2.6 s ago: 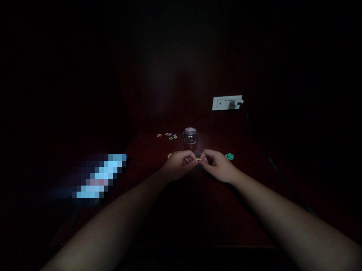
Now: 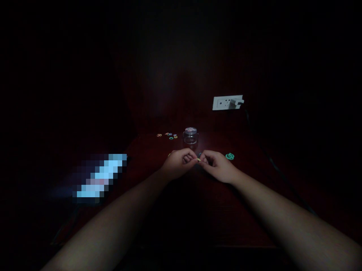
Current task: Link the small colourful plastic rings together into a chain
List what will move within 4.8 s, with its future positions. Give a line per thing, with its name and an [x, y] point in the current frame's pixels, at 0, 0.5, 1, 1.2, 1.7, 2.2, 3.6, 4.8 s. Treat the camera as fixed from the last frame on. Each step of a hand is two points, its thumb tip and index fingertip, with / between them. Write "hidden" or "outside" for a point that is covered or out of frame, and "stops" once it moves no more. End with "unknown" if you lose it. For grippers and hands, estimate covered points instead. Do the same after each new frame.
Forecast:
small yellow ring: [199, 160] [199, 161] [175, 144] [171, 146] [169, 149] [170, 155] hidden hidden
small green ring: [171, 139] [171, 139] [171, 139] [171, 139] [171, 139] [171, 139] hidden [199, 156]
left hand: [197, 161]/[196, 160] [197, 160]/[197, 160] [175, 145]/[173, 145] [171, 146]/[169, 147] [168, 149]/[168, 150] [169, 151]/[169, 151] [172, 141]/[174, 138] [199, 156]/[198, 156]
right hand: [200, 164]/[202, 166] [200, 163]/[202, 166] [199, 165]/[203, 167] [198, 166]/[201, 167] [198, 167]/[201, 168] [197, 167]/[200, 169] [196, 180]/[204, 181] [196, 163]/[199, 169]

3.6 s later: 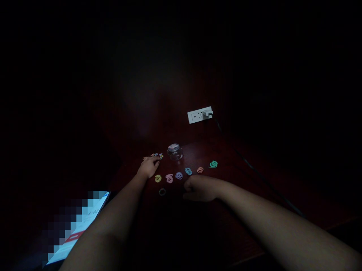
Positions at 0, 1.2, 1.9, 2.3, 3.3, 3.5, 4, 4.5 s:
small green ring: hidden [184, 173] [185, 181] stops
left hand: [159, 162]/[161, 158] [183, 174]/[183, 173] [183, 180]/[185, 179] [183, 183]/[185, 181] [183, 185]/[185, 184] [182, 184]/[184, 181] [183, 182]/[185, 181] [183, 185]/[185, 183]
right hand: [186, 199]/[194, 198] [181, 182]/[187, 187] [182, 181]/[185, 189] [182, 182]/[190, 191] [183, 184]/[189, 187] [184, 184]/[189, 187] [182, 185]/[189, 187] [185, 183]/[188, 185]

